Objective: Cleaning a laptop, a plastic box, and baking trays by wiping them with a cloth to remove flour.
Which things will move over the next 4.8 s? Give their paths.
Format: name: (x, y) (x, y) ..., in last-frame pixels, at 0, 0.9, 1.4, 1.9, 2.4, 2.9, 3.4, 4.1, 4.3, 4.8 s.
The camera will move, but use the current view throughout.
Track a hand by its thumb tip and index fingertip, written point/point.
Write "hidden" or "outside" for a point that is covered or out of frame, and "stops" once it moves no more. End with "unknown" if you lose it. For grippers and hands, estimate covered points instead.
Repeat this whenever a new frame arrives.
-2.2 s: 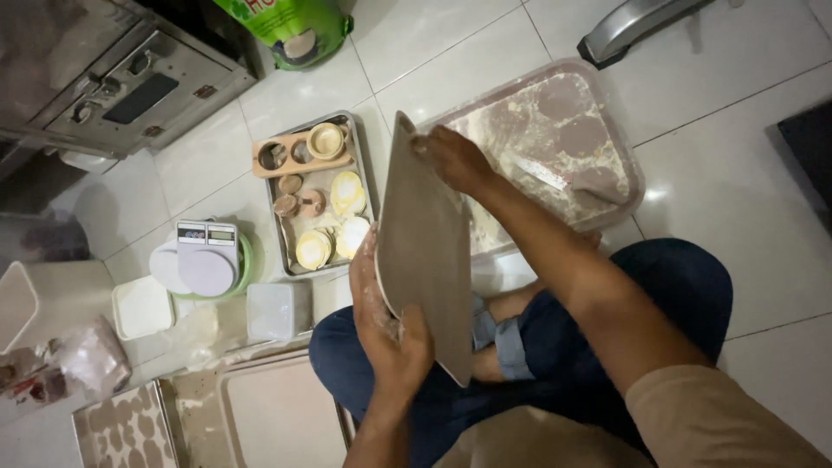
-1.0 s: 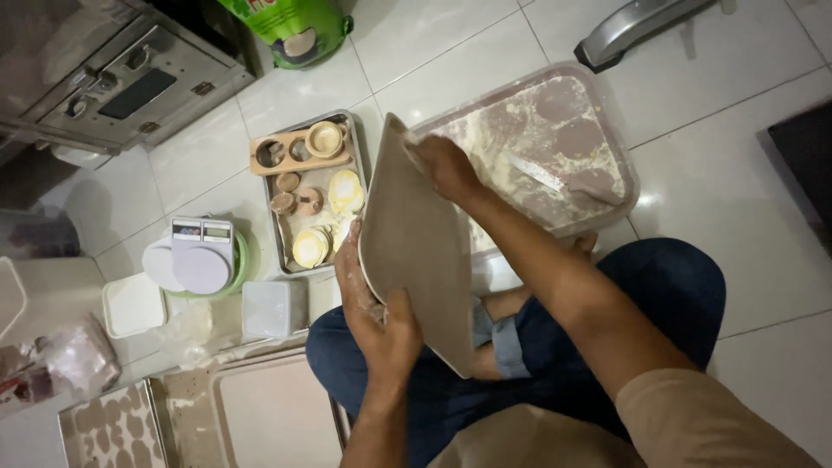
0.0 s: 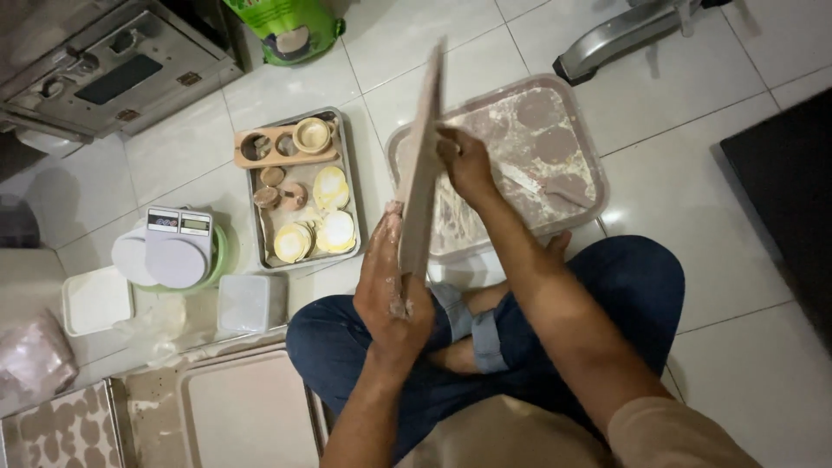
clean beige plastic tray: (420, 182) (378, 214) (365, 209) (378, 211) (374, 195) (380, 196) (382, 190) (380, 187) (380, 190) (379, 196)
crumpled white wiping cloth: (446, 143) (388, 111) (424, 200) (400, 132) (384, 117) (397, 120) (371, 122) (415, 106) (379, 75) (406, 139)
left hand: (404, 256)/(400, 217) (354, 266)/(333, 205) (339, 262)/(307, 203) (347, 259)/(317, 206) (350, 256)/(323, 200) (354, 256)/(336, 198) (363, 236)/(337, 197) (362, 235)/(337, 198) (368, 260)/(344, 198) (358, 262)/(334, 202)
right hand: (441, 143)/(436, 129) (391, 141)/(379, 123) (425, 204)/(419, 187) (402, 135)/(413, 110) (384, 112)/(381, 109) (394, 117)/(398, 110) (370, 133)/(363, 109) (408, 106)/(415, 95) (379, 92)/(357, 69) (415, 158)/(407, 129)

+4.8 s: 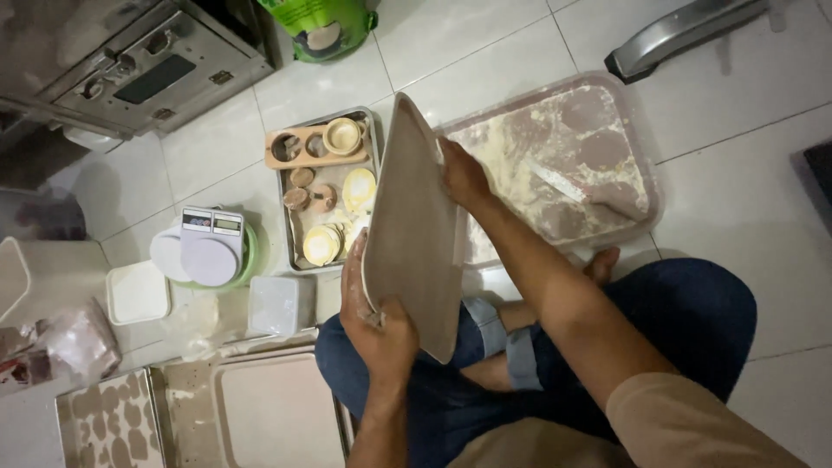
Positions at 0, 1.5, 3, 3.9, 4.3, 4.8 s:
clean beige plastic tray: (413, 230) (418, 113) (412, 120) (457, 117) (474, 145) (417, 141)
crumpled white wiping cloth: (438, 149) (503, 155) (472, 201) (403, 214) (423, 233) (434, 232)
left hand: (389, 299)/(366, 236) (375, 227)/(318, 190) (399, 223)/(393, 219) (455, 241)/(440, 218) (443, 258)/(423, 227) (350, 242)/(359, 225)
right hand: (447, 170)/(440, 139) (500, 162)/(495, 145) (476, 209)/(473, 200) (398, 237)/(387, 236) (436, 253)/(422, 261) (442, 274)/(441, 261)

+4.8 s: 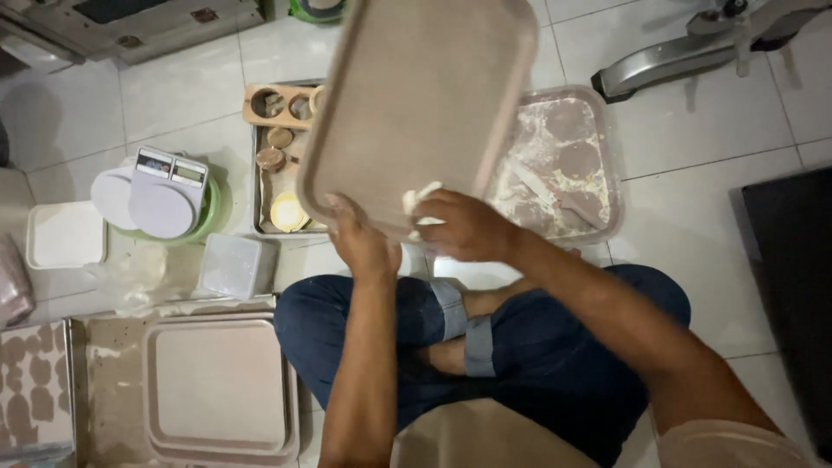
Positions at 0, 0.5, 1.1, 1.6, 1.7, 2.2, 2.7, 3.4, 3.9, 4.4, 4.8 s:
clean beige plastic tray: (419, 110) (392, 106) (409, 142) (406, 120) (382, 115) (395, 122) (394, 122) (411, 156) (408, 165) (373, 132) (379, 120)
crumpled white wiping cloth: (420, 204) (435, 202) (508, 150) (502, 167) (488, 169) (436, 169) (487, 119) (422, 110) (470, 94) (472, 136) (429, 192)
left hand: (335, 200)/(346, 185) (329, 205)/(322, 194) (320, 176)/(315, 173) (451, 252)/(438, 235) (432, 241)/(419, 233) (413, 219)/(413, 226) (403, 246)/(404, 242) (421, 266)/(413, 263) (405, 286)/(413, 263) (392, 253)/(397, 246) (406, 227)/(402, 217)
right hand: (422, 246)/(422, 233) (436, 212)/(436, 200) (501, 147)/(502, 143) (499, 157)/(490, 161) (488, 168)/(476, 175) (450, 197)/(438, 171) (500, 145)/(488, 122) (430, 133)/(423, 124) (473, 102)/(462, 86) (469, 152)/(463, 132) (444, 206)/(436, 191)

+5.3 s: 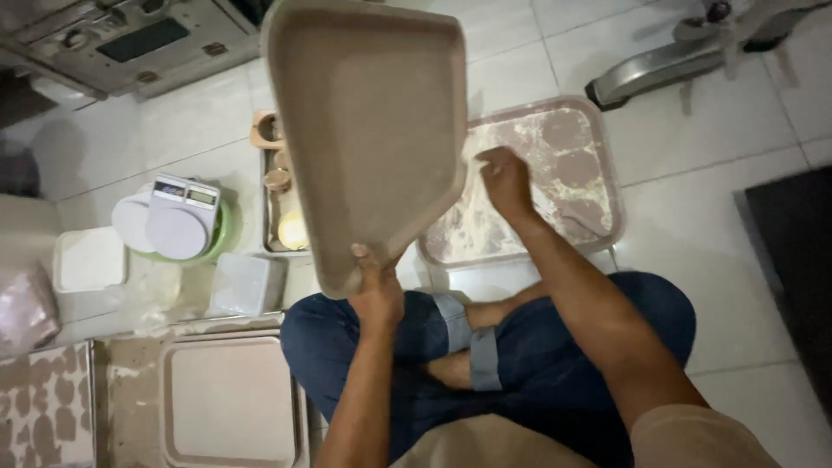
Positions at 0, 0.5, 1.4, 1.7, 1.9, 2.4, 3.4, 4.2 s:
clean beige plastic tray: (373, 137) (390, 142) (375, 158) (381, 215) (335, 293) (188, 439) (215, 407) (213, 415)
crumpled white wiping cloth: (478, 164) (466, 153) (510, 166) (446, 228) (402, 271) (289, 381) (276, 375) (435, 220)
left hand: (362, 249)/(356, 241) (376, 258)/(371, 252) (354, 275)/(351, 262) (283, 319)/(295, 297) (220, 399)/(249, 365) outside (211, 458)/(209, 467) (171, 438)/(160, 431)
right hand: (487, 168)/(476, 161) (471, 170)/(466, 162) (505, 161)/(502, 158) (533, 154)/(525, 147) (479, 195)/(463, 199) (255, 370)/(265, 351) (251, 365)/(257, 341) (430, 211)/(426, 191)

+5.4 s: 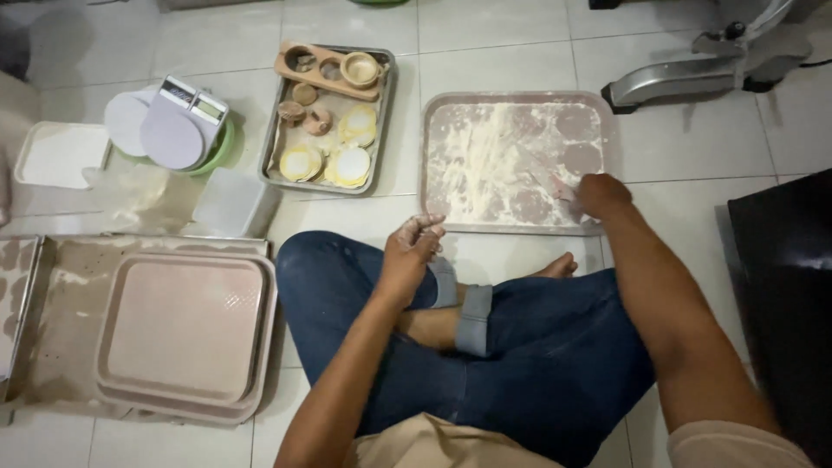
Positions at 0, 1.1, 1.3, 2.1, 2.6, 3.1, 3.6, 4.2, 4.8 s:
crumpled white wiping cloth: (572, 198) (487, 216) (483, 210) (522, 174) (473, 173) (516, 172) (504, 159) (511, 169) (535, 152)
kitchen knife with pale handle: (567, 190) (469, 191) (463, 188) (445, 180) (445, 183) (460, 174) (448, 175) (461, 169) (461, 176)
left hand: (439, 230)/(440, 217) (483, 218)/(469, 193) (475, 207)/(464, 193) (445, 196)/(436, 190) (451, 194)/(449, 186) (458, 194)/(452, 191) (451, 191)/(441, 192) (460, 185)/(459, 184) (454, 192)/(450, 181)
right hand: (585, 201)/(584, 204) (482, 186)/(490, 187) (473, 181)/(482, 181) (528, 156)/(532, 143) (477, 178)/(482, 170) (512, 170)/(511, 163) (494, 161)/(504, 147) (519, 150)/(525, 151) (531, 148)/(549, 142)

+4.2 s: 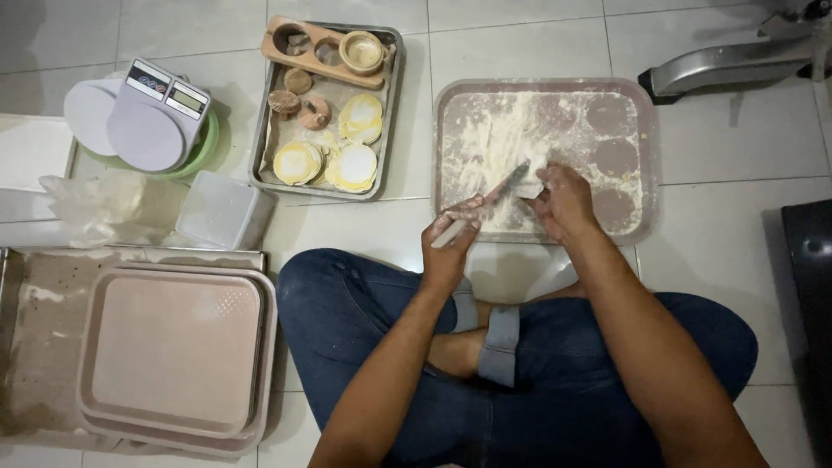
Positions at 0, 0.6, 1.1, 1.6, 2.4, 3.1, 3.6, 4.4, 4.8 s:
crumpled white wiping cloth: (530, 186) (560, 170) (522, 187) (536, 177) (518, 191) (511, 174) (510, 171) (521, 183) (515, 192)
kitchen knife with pale handle: (482, 205) (479, 206) (479, 220) (478, 211) (476, 196) (539, 182) (542, 175) (544, 194) (520, 166)
thin round white liner disc: (356, 164) (356, 164) (356, 164) (356, 164) (356, 164) (356, 164) (357, 164) (362, 160) (463, 156)
left hand: (479, 219)/(478, 217) (470, 222)/(465, 208) (474, 228)/(471, 212) (478, 222)/(473, 205) (476, 215)/(469, 198) (371, 161)/(349, 151) (359, 175)/(330, 169) (351, 162)/(339, 158) (451, 164)/(442, 148)
right hand: (542, 167)/(547, 165) (556, 166)/(576, 158) (515, 188)/(512, 177) (531, 178)/(533, 160) (512, 191)/(512, 182) (536, 167)/(539, 172) (536, 164)/(541, 166) (538, 172)/(543, 165) (527, 184)/(524, 164)

